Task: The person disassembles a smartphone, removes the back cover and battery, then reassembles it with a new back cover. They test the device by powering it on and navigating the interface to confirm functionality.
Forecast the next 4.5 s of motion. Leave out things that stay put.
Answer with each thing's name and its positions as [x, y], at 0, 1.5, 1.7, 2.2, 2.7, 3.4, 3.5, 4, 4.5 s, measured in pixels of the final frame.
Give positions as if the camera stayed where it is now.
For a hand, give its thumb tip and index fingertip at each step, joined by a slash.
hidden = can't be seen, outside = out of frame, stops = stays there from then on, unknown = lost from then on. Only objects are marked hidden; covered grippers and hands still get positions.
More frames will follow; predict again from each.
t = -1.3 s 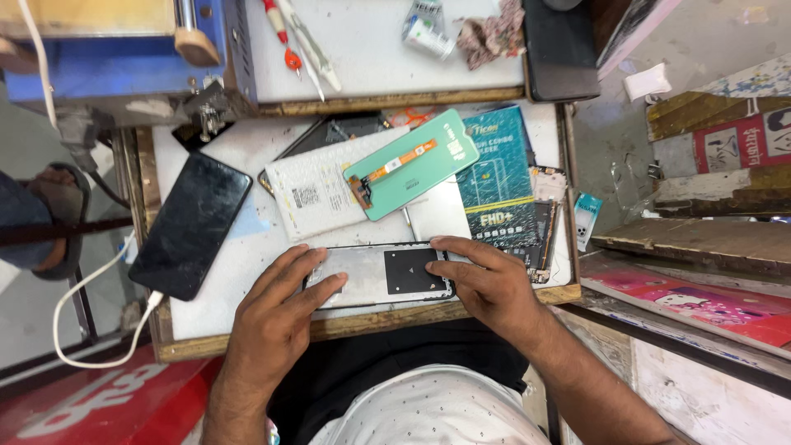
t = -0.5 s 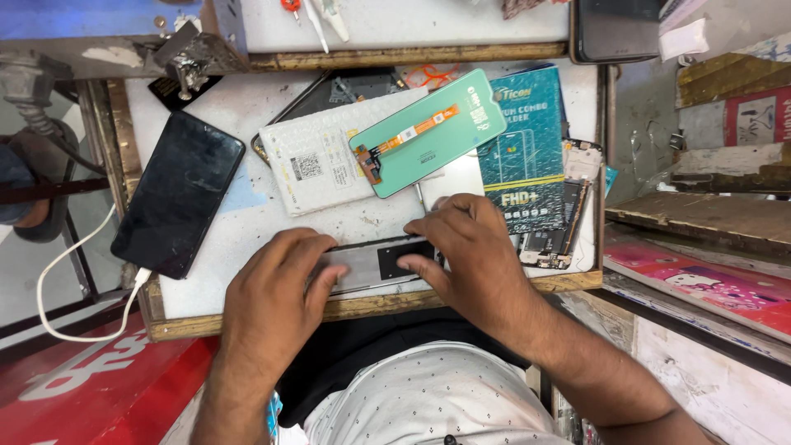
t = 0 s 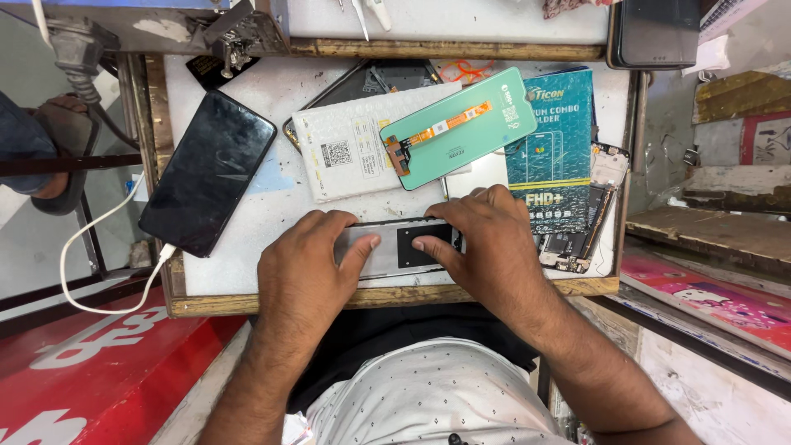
smartphone chassis with green circuit board: [393, 248] [387, 252] [388, 233] [417, 215] [371, 224] [371, 231] [370, 228] [383, 217] [404, 220]
left hand: [376, 242]/[351, 225] [362, 258]/[344, 226] [357, 253]/[335, 237] [390, 248]/[373, 230] [360, 235]/[344, 191] [365, 239]/[340, 212] [364, 239]/[337, 211] [386, 233]/[370, 195] [407, 234]/[390, 203]
right hand: [415, 251]/[432, 214] [408, 250]/[420, 229] [431, 250]/[454, 175] [439, 228]/[467, 176] [424, 272]/[429, 209] [412, 253]/[405, 221] [409, 247]/[406, 220] [421, 265]/[407, 232] [448, 243]/[447, 194]

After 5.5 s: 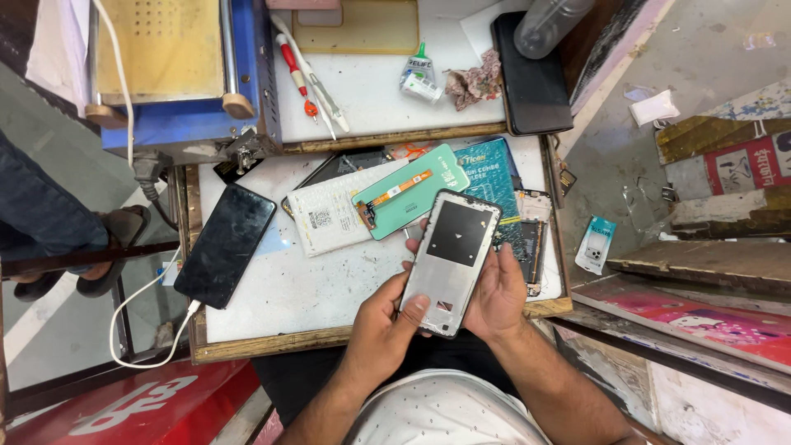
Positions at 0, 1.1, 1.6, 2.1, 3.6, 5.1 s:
smartphone chassis with green circuit board: [450, 262] [508, 260] [498, 251] [493, 244] [444, 258] [430, 248]
replacement screen with green backing: [410, 192] [422, 184] [388, 213] [379, 214] [444, 258] [436, 251]
left hand: [426, 294]/[438, 276] [417, 227]/[403, 151] [372, 212]/[376, 204] [377, 244]/[377, 218] [456, 324]/[431, 248] [376, 294]/[372, 276]
right hand: [508, 245]/[445, 215] [566, 224]/[498, 193] [550, 229]/[525, 180] [547, 246]/[537, 181] [472, 281]/[479, 210] [473, 236]/[473, 201]

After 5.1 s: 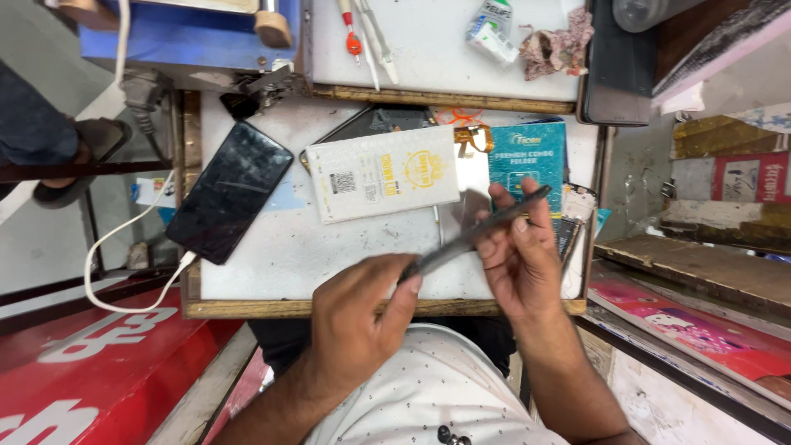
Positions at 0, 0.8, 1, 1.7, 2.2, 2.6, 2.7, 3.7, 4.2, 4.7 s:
smartphone chassis with green circuit board: [476, 232] [443, 241] [446, 238] [446, 238] [450, 238] [452, 237] [449, 241] [451, 233] stops
left hand: [413, 279]/[410, 258] [442, 248]/[429, 220] [429, 237]/[428, 209] [424, 252]/[423, 240] [441, 253]/[421, 239] [444, 245]/[444, 220] [429, 243]/[448, 215] [440, 246]/[440, 218] [433, 242]/[438, 216] [433, 242]/[438, 215]
right hand: [522, 225]/[525, 183] [505, 207]/[442, 170] [510, 215]/[450, 172] [507, 208]/[449, 177] [513, 213]/[453, 178] [517, 219]/[457, 182] stops

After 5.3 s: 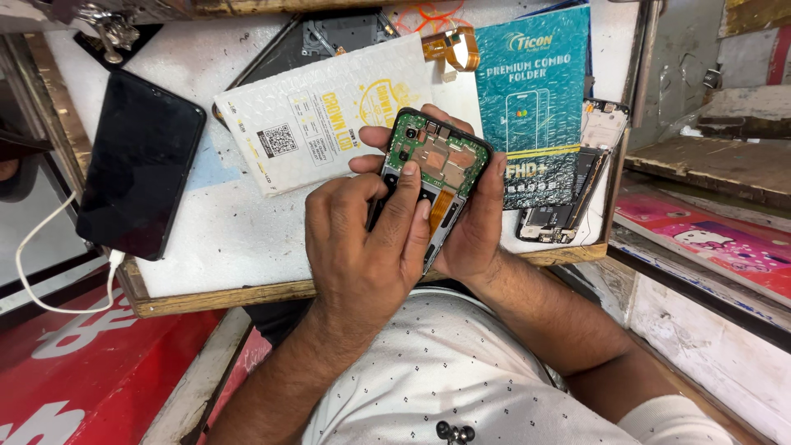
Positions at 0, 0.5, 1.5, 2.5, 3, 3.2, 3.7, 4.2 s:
smartphone chassis with green circuit board: [428, 190] [494, 183] [520, 244] [506, 220] [490, 226] [490, 225] [492, 221] [479, 219]
white bubble sleeve with yellow print: [326, 115] [351, 122] [297, 274] stops
silver panel with orange flex cable: [456, 94] [456, 94] [456, 94] outside outside stops
white phone battery with yellow edges: hidden hidden hidden [449, 114] [429, 102] [430, 109] [427, 96] [293, 217]
left hand: [425, 204]/[413, 164] [346, 189]/[340, 91] [456, 190]/[424, 127] outside [446, 154]/[468, 113] [450, 178]/[473, 133] [432, 148]/[446, 123] [214, 247]/[279, 173]
right hand: [507, 149]/[424, 101] [590, 125]/[524, 78] [613, 191]/[547, 139] [600, 161]/[531, 113] [571, 170]/[513, 132] [568, 172]/[513, 136] [573, 173]/[509, 142] [568, 171]/[499, 127]

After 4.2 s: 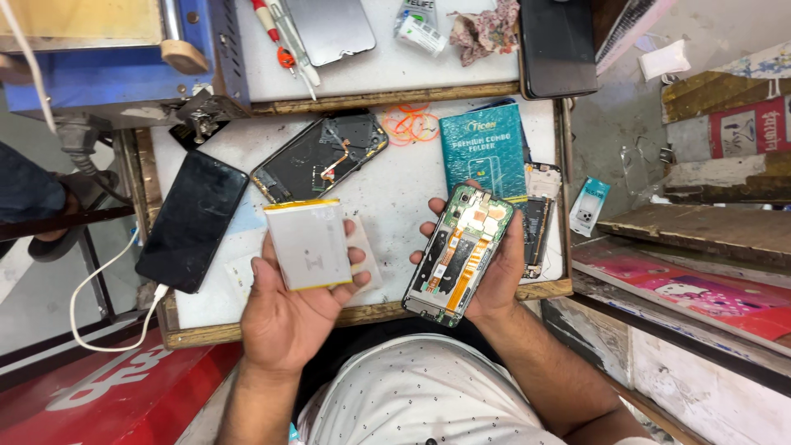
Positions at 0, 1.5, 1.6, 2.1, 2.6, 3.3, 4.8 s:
smartphone chassis with green circuit board: [459, 255] [443, 226] [444, 225] [436, 229] [425, 242] [409, 252] [406, 257]
white phone battery with yellow edges: [309, 245] [433, 242] [434, 240] [426, 248] [419, 266] [405, 275] [400, 279]
left hand: [252, 263]/[300, 215] [453, 271]/[433, 230] [449, 272]/[434, 230] [420, 273]/[429, 241] [407, 239]/[391, 208] [395, 267]/[388, 259] [394, 276]/[385, 264]
right hand: [523, 213]/[467, 183] [507, 202]/[460, 161] [507, 200]/[457, 159] [499, 197]/[445, 158] [437, 256]/[415, 180] [428, 236]/[424, 196] [427, 244]/[425, 201]

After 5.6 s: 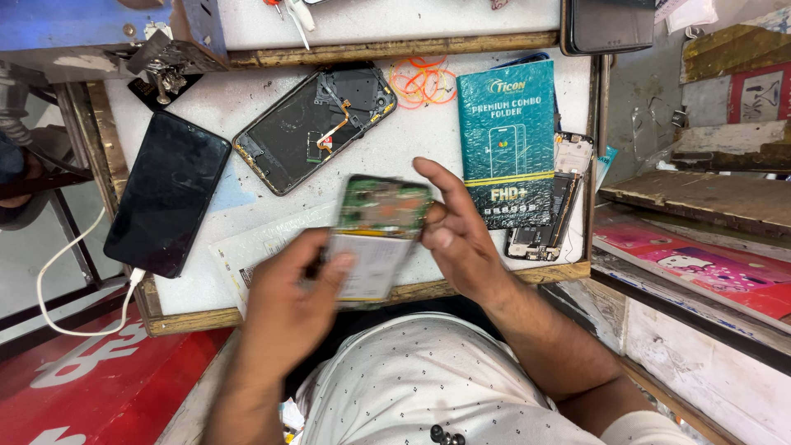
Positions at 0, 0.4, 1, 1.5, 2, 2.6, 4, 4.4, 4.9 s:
smartphone chassis with green circuit board: [374, 241] [305, 256] [385, 215] [406, 230] [414, 221] [423, 221] [379, 245] [382, 237] [376, 232]
white phone battery with yellow edges: [367, 267] [287, 271] [369, 228] [388, 237] [394, 226] [403, 226] hidden hidden hidden
left hand: [350, 258]/[349, 244] [282, 255]/[278, 228] [373, 208]/[370, 190] [387, 229]/[388, 204] [425, 257]/[417, 193] [443, 275]/[445, 212] [319, 220]/[450, 208] [321, 210]/[444, 203] [313, 212]/[427, 204]
right hand: [434, 235]/[423, 170] [460, 258]/[438, 250] [460, 280]/[443, 285] [462, 242]/[496, 184] [443, 222]/[438, 197] [461, 217]/[453, 167] [436, 247]/[421, 238] [440, 249]/[423, 238] [437, 243]/[416, 241]

